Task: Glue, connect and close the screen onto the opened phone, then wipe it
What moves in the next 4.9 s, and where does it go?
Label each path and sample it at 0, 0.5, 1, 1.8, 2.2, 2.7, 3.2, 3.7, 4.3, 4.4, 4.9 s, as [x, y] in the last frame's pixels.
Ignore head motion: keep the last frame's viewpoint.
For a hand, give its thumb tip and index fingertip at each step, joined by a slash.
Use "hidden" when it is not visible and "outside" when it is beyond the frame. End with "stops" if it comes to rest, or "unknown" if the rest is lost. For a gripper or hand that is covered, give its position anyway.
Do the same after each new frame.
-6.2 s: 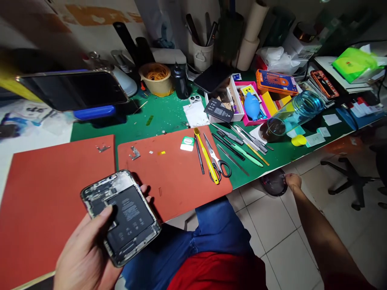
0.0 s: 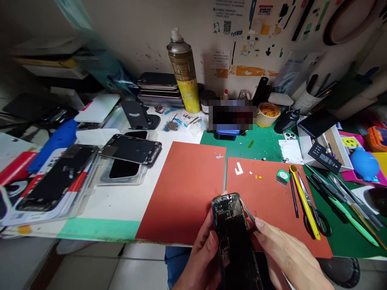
opened phone body with exposed battery: [236, 240] [234, 239] [233, 243] [238, 247] [238, 244] [239, 249] [239, 247] [239, 246] [237, 244] [237, 240] [231, 232]
metal tweezers: [252, 217] [284, 195] [311, 176] [297, 173] [302, 220] [285, 258] [279, 257] [280, 254] [297, 169] [297, 171] [300, 188]
left hand: [210, 231]/[220, 205] [210, 228]/[221, 205] [209, 220]/[232, 203] [218, 235]/[226, 198] [219, 236]/[231, 204] [223, 240]/[229, 199] [216, 239]/[224, 204] [217, 237]/[226, 201] [214, 229]/[226, 203] [215, 227]/[225, 200] [206, 213]/[228, 196]

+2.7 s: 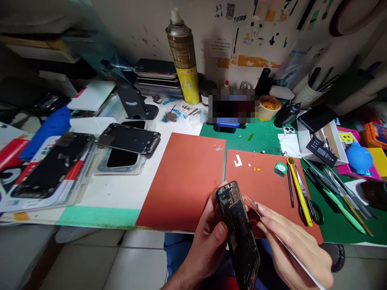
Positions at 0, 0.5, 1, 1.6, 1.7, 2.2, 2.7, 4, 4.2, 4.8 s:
opened phone body with exposed battery: [238, 234] [237, 233] [238, 231] [235, 230] [235, 227] [229, 220] [234, 227] stops
metal tweezers: [281, 242] [275, 241] [277, 238] [295, 161] [295, 163] [298, 179] [284, 258] [295, 240] [276, 249] [277, 254]
left hand: [222, 225]/[228, 189] [215, 225]/[223, 194] [216, 223]/[225, 191] [214, 216]/[225, 193] [215, 214]/[224, 191] [205, 202]/[227, 187] [214, 211]/[219, 183] [213, 215]/[221, 183] [210, 212]/[220, 184] [210, 212]/[220, 184]
right hand: [268, 225]/[262, 220] [260, 221]/[255, 215] [261, 223]/[258, 215] [285, 155]/[284, 155] [282, 158]/[281, 157] [285, 174]/[286, 170] [271, 240]/[268, 231] [280, 234]/[276, 225] [272, 247]/[262, 233] [270, 249]/[257, 233]

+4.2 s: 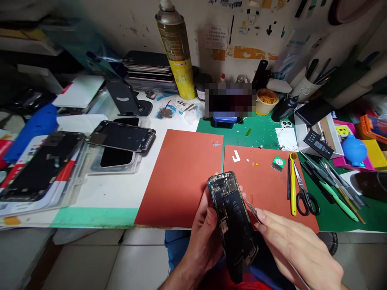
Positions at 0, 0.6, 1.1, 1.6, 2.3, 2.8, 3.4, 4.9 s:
opened phone body with exposed battery: [233, 222] [233, 223] [233, 222] [228, 213] [230, 214] [233, 217] [222, 212] [202, 206]
metal tweezers: [275, 240] [275, 245] [311, 219] [282, 159] [302, 246] [283, 255] [318, 223] [288, 196]
left hand: [209, 207]/[218, 180] [209, 208]/[219, 180] [212, 208]/[220, 182] [204, 198]/[222, 181] [208, 200]/[218, 181] [214, 204]/[220, 181] [200, 195]/[216, 182] [167, 183]/[211, 175]
right hand: [271, 238]/[261, 226] [269, 240]/[256, 226] [288, 203]/[289, 189] [273, 160]/[269, 155] [290, 233]/[291, 230] [268, 237]/[264, 239] [297, 210]/[296, 202] [259, 226]/[253, 211]

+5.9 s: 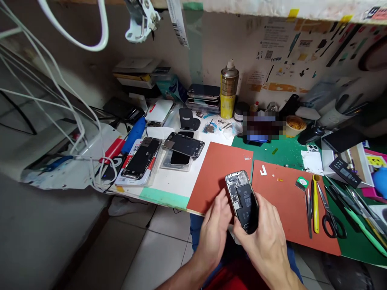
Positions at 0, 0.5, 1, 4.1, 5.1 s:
opened phone body with exposed battery: [243, 201] [236, 192] [233, 190] [229, 192] [229, 192]
right hand: [241, 214]/[252, 194] [236, 204]/[248, 187] [231, 200]/[243, 185] [361, 138]/[369, 132] [320, 126]/[323, 124]

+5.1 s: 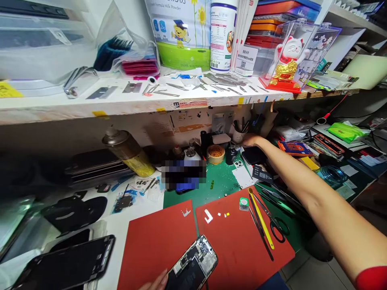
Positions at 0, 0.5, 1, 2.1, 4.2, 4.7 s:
white glue tube with black nozzle: hidden hidden [249, 182] outside outside outside
right hand: [237, 144]/[239, 141] [237, 134]/[239, 133] [254, 175]/[253, 165] outside [320, 237]/[320, 236] outside

